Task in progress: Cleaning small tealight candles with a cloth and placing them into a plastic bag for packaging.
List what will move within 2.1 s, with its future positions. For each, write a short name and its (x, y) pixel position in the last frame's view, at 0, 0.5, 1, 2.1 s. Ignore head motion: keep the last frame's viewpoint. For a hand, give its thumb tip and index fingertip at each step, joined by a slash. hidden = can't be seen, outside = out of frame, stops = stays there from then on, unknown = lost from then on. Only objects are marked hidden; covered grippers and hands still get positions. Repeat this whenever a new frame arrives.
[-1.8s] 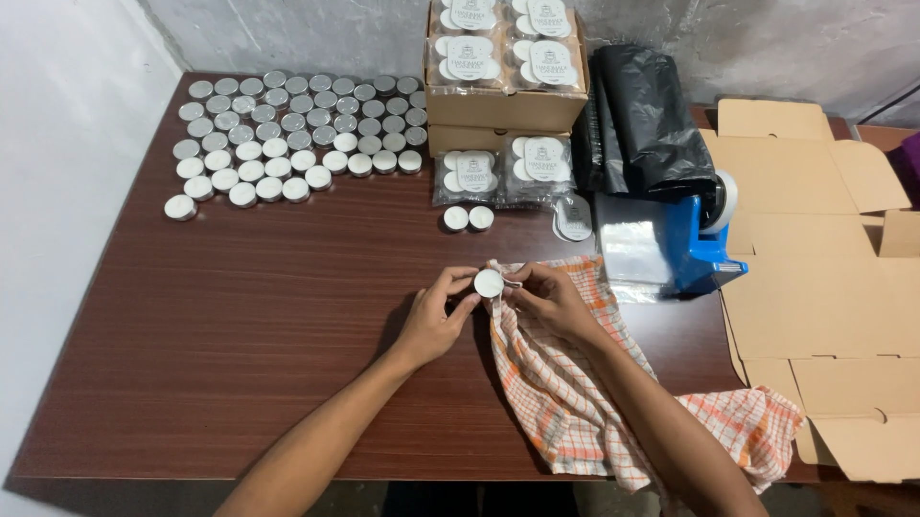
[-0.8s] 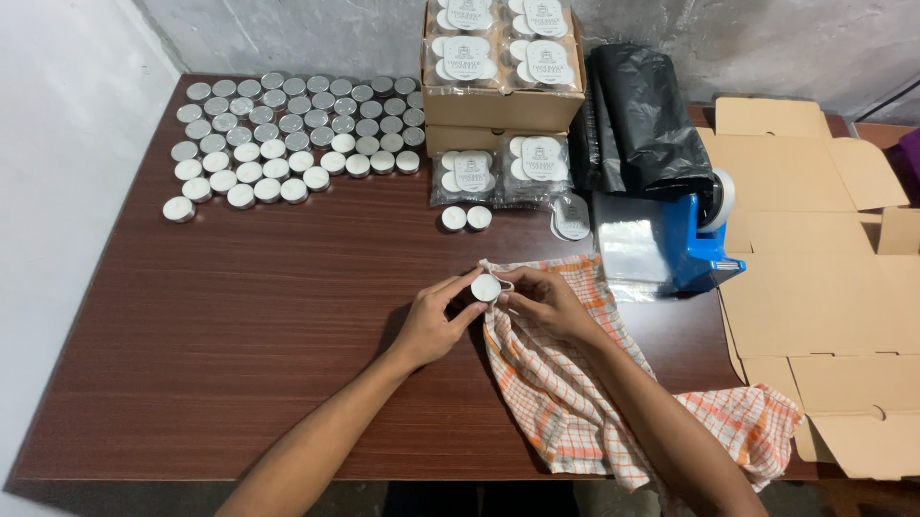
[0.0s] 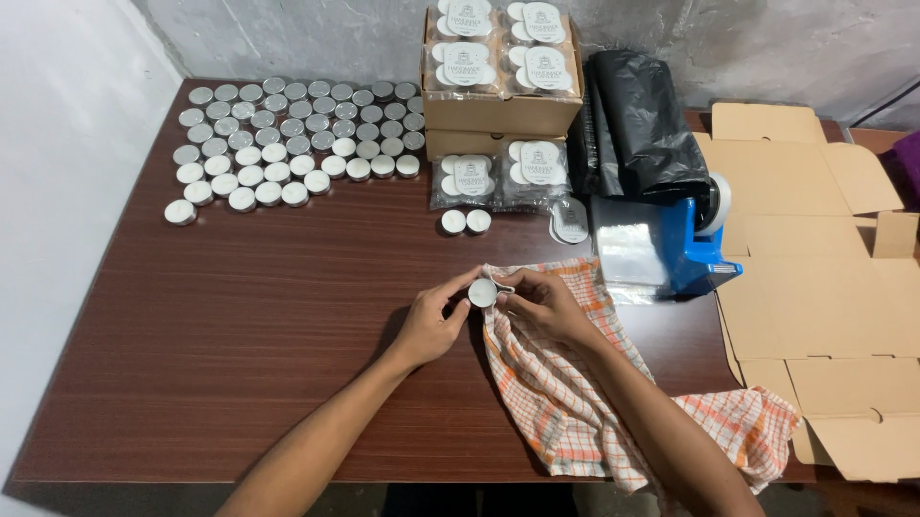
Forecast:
left hand: (466, 299)/(483, 267) (485, 306)/(484, 271) (477, 296)/(481, 271) (480, 305)/(484, 269)

